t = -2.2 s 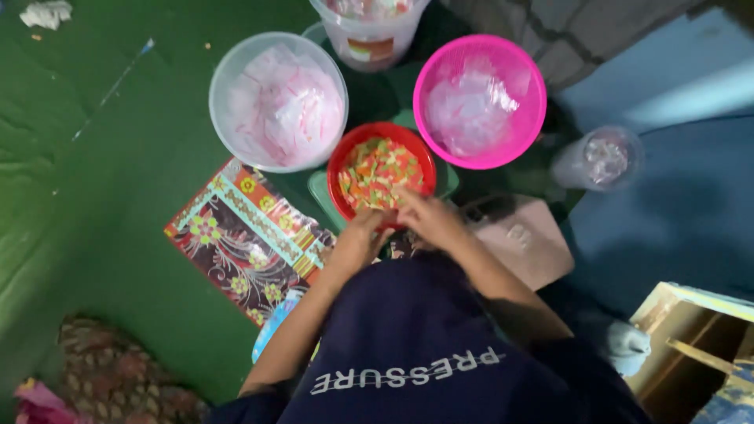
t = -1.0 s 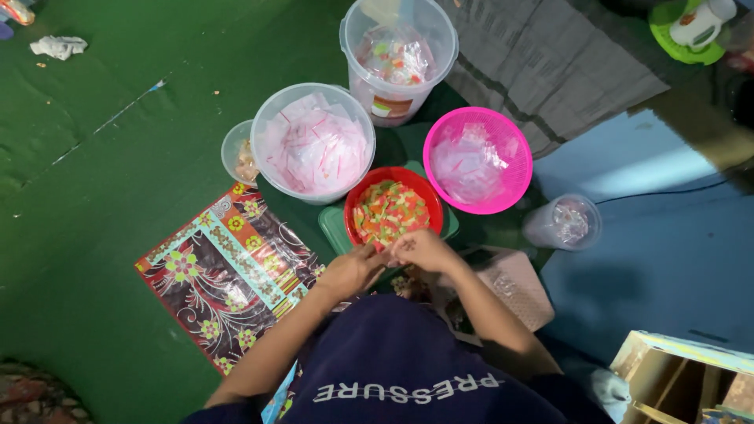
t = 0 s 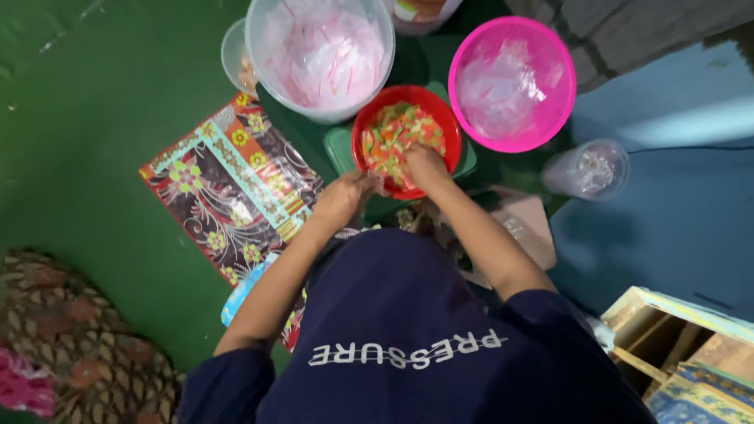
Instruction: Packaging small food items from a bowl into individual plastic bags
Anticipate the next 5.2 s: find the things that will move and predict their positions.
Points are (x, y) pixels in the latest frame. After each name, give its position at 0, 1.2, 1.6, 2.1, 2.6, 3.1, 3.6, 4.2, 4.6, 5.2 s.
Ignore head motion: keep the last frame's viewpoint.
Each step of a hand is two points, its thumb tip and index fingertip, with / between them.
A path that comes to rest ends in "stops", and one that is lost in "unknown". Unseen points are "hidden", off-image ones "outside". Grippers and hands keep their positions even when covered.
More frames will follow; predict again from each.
small clear plastic bag: (377, 183) (375, 186) (379, 180) (400, 165) (408, 163) (404, 162) (408, 174) (429, 27) hidden hidden
left hand: (377, 191)/(372, 190) (373, 192)/(369, 192) (382, 185)/(375, 186) (383, 168)/(382, 172) (402, 162)/(397, 151) (409, 176)/(400, 145) (411, 181)/(409, 181) (434, 7)/(425, 15) (444, 165)/(444, 161) (384, 222)/(381, 216)
right hand: (405, 168)/(407, 160) (413, 161)/(403, 160) (428, 147)/(421, 148) (436, 152)/(424, 145) (422, 151)/(411, 140) (412, 169)/(415, 162) (415, 181)/(414, 173) (470, 170)/(474, 161) (500, 150)/(500, 149) (512, 122)/(507, 119)

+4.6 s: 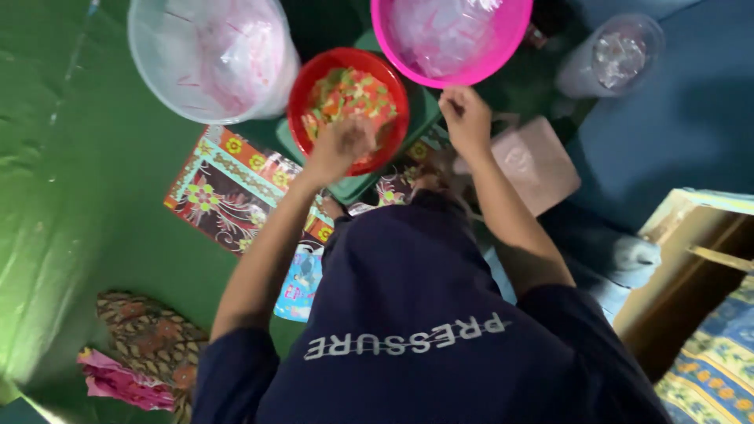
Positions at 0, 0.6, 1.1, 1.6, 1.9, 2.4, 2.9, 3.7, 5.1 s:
small clear plastic bag: hidden hidden (403, 80) (353, 155) (337, 156) (340, 161) (351, 162) (348, 163) (291, 153)
left hand: (371, 139)/(369, 136) (348, 207)/(345, 201) (362, 166)/(351, 150) (346, 150)/(343, 142) (334, 156)/(335, 149) (346, 162)/(349, 154) (357, 167)/(356, 160) (352, 183)/(349, 173) (291, 155)/(288, 161)
right hand: (441, 97)/(446, 94) (468, 50)/(463, 48) (421, 78)/(424, 90) (362, 148)/(363, 143) (347, 151)/(354, 145) (342, 155)/(344, 146) (354, 157)/(358, 153) (353, 161)/(353, 158) (341, 143)/(338, 140)

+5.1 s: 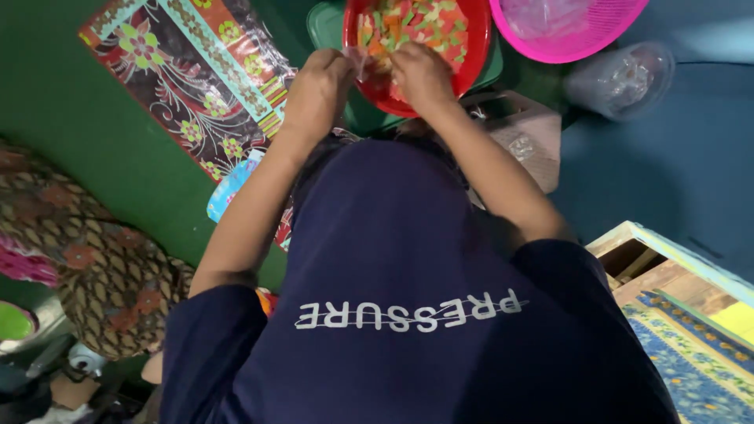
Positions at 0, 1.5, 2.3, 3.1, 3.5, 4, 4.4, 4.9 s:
small clear plastic bag: (357, 62) (403, 80) (415, 74) outside hidden hidden hidden hidden
small clear plastic bag: hidden hidden hidden hidden hidden hidden outside (443, 61)
left hand: (358, 66)/(347, 70) (404, 75)/(392, 60) (411, 76)/(419, 51) outside (454, 61)/(475, 40) (390, 129)/(389, 119) (403, 112)/(398, 100) (447, 65)/(444, 64)
right hand: (399, 68)/(396, 63) (416, 61)/(408, 50) (429, 82)/(426, 80) (514, 61)/(517, 52) (548, 39)/(563, 22) (556, 6)/(551, 2) outside (451, 75)/(449, 67)

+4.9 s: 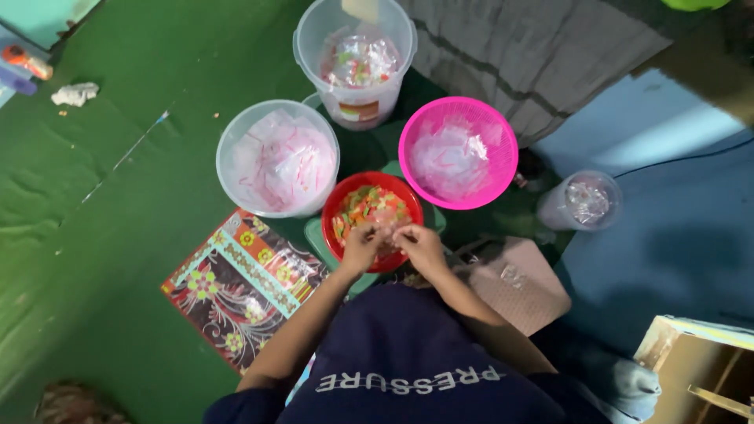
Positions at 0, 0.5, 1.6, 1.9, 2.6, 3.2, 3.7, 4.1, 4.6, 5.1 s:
small clear plastic bag: (388, 230) (423, 242) (387, 249) (372, 246) (336, 257) (318, 265) (325, 271) (329, 266) (335, 266) (345, 252)
left hand: (389, 231)/(388, 231) (396, 195)/(395, 198) (389, 253)/(389, 248) (378, 250)/(368, 244) (337, 263)/(335, 263) (319, 269)/(319, 270) (324, 274)/(322, 277) (326, 269)/(324, 271) (335, 268)/(332, 271) (339, 258)/(340, 257)
right hand: (397, 236)/(395, 232) (424, 245)/(424, 241) (388, 251)/(392, 240) (377, 248)/(380, 243) (342, 273)/(342, 241) (336, 238)/(340, 211) (339, 242)/(341, 222) (353, 236)/(351, 234) (355, 243)/(353, 239) (376, 214)/(373, 224)

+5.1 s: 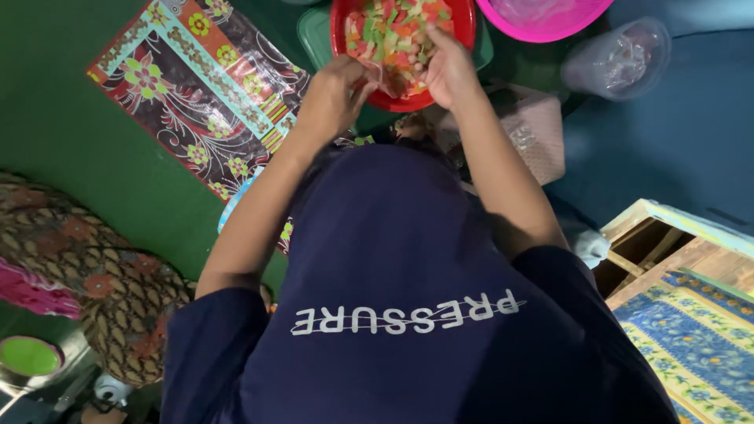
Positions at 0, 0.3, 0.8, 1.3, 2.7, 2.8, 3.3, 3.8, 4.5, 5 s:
small clear plastic bag: (383, 78) (389, 70) (399, 65) (395, 63) (410, 49) outside hidden hidden hidden hidden
small clear plastic bag: hidden hidden hidden hidden hidden hidden hidden hidden outside (406, 75)
handful of colorful snack pieces: (422, 59) (419, 59) (412, 48) (405, 47) hidden hidden hidden hidden hidden hidden
left hand: (374, 85)/(376, 84) (377, 70)/(379, 76) (396, 57)/(384, 39) (393, 52)/(383, 36) (405, 48)/(407, 47) outside (434, 38)/(431, 35) (392, 108)/(392, 101) (395, 102)/(393, 89) (405, 81)/(407, 79)
right hand: (428, 25)/(421, 41) (419, 45)/(416, 44) (421, 49)/(408, 35) (417, 47)/(401, 31) (418, 64)/(429, 42) (447, 56)/(456, 38) (519, 33)/(512, 37) outside outside (414, 78)/(413, 46)

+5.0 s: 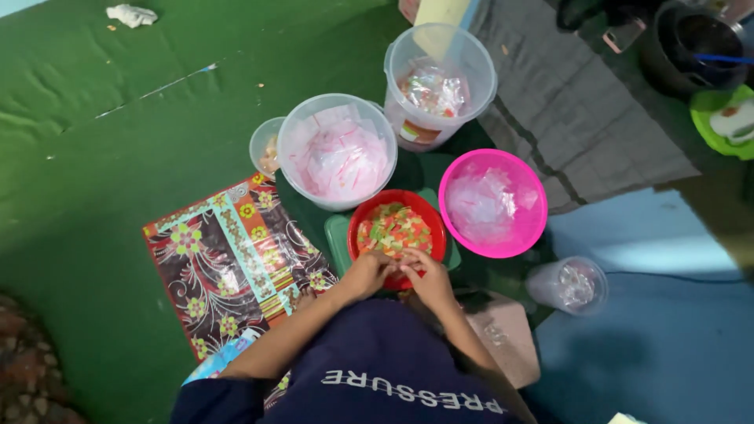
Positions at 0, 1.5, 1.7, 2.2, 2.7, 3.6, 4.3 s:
small clear plastic bag: (397, 265) (384, 274) (385, 273) (365, 268) (365, 262) (386, 251) (383, 251)
left hand: (396, 269)/(398, 268) (377, 282)/(383, 278) (376, 290)/(378, 282) (363, 277)/(364, 274) (363, 266)/(364, 263) (387, 249)/(382, 240) (386, 257)/(380, 235)
right hand: (403, 268)/(404, 247) (385, 277)/(391, 273) (387, 277)/(389, 273) (381, 260)/(392, 225) (399, 244)/(400, 241) (399, 246)/(390, 234) (385, 257)/(387, 255)

